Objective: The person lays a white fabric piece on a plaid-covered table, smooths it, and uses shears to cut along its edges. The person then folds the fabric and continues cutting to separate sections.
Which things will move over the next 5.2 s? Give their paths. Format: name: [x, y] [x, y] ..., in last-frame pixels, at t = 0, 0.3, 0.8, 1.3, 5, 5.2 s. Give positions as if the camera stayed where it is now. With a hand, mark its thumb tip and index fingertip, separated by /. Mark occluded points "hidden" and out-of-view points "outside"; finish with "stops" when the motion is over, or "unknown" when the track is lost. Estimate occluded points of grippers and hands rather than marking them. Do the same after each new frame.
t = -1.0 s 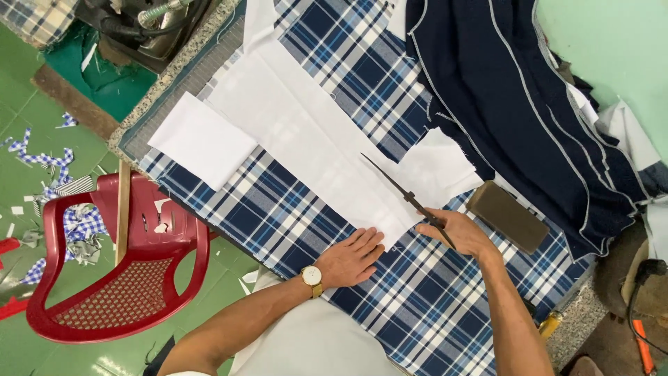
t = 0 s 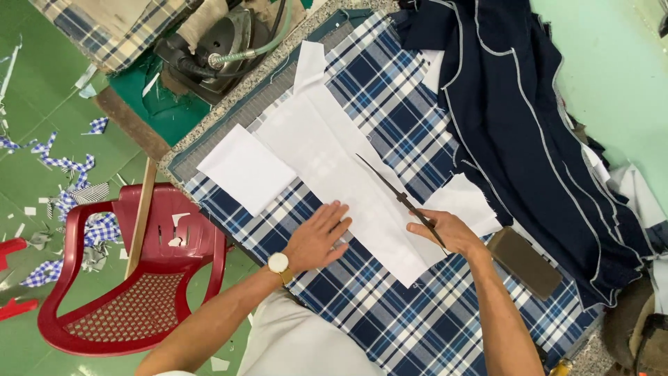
large dark tailor's shears: [405, 201] [397, 191] [374, 164] [355, 143] [451, 336] [440, 344]
left hand: [349, 247]/[354, 221] [341, 234]/[344, 209] [339, 231]/[342, 207] [337, 229]/[340, 206] [280, 191]/[257, 164] [268, 178]/[261, 176]
right hand: [405, 225]/[414, 216] [400, 217]/[406, 209] [374, 189]/[387, 183] [356, 167]/[368, 162] [425, 372]/[424, 357] [423, 363]/[425, 353]

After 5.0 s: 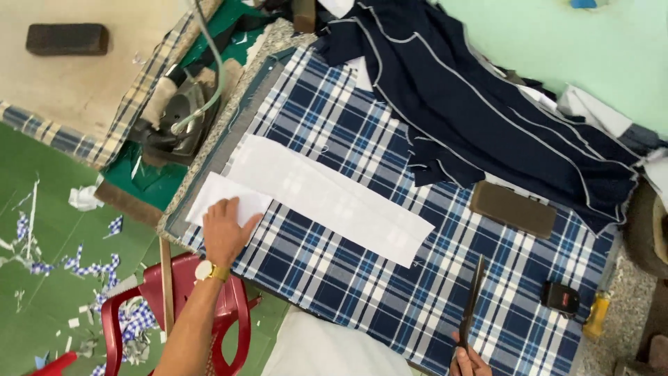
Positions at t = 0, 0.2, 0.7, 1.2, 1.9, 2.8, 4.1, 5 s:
large dark tailor's shears: [471, 305] [462, 317] [474, 283] [465, 278] [467, 281] [441, 271] [444, 266] [459, 293]
long white fabric piece: [329, 198] [329, 198] [329, 198] [310, 188] [301, 177] [262, 161] [296, 205] [309, 238]
small folded white fabric: [228, 204] [222, 199] [351, 203] [356, 209] [339, 200] hidden hidden hidden
left hand: [260, 215]/[236, 200] [249, 208]/[242, 208] [377, 221]/[365, 197] [403, 239]/[399, 239] [353, 220]/[353, 227] [270, 171]/[253, 160] [314, 227]/[300, 228] [322, 268]/[316, 266]
right hand: [456, 349]/[453, 335] [450, 340]/[452, 331] [457, 303]/[470, 308] [441, 303]/[462, 295] [444, 306]/[460, 301] [428, 304]/[438, 282] [419, 306]/[429, 297] [449, 341]/[455, 305]

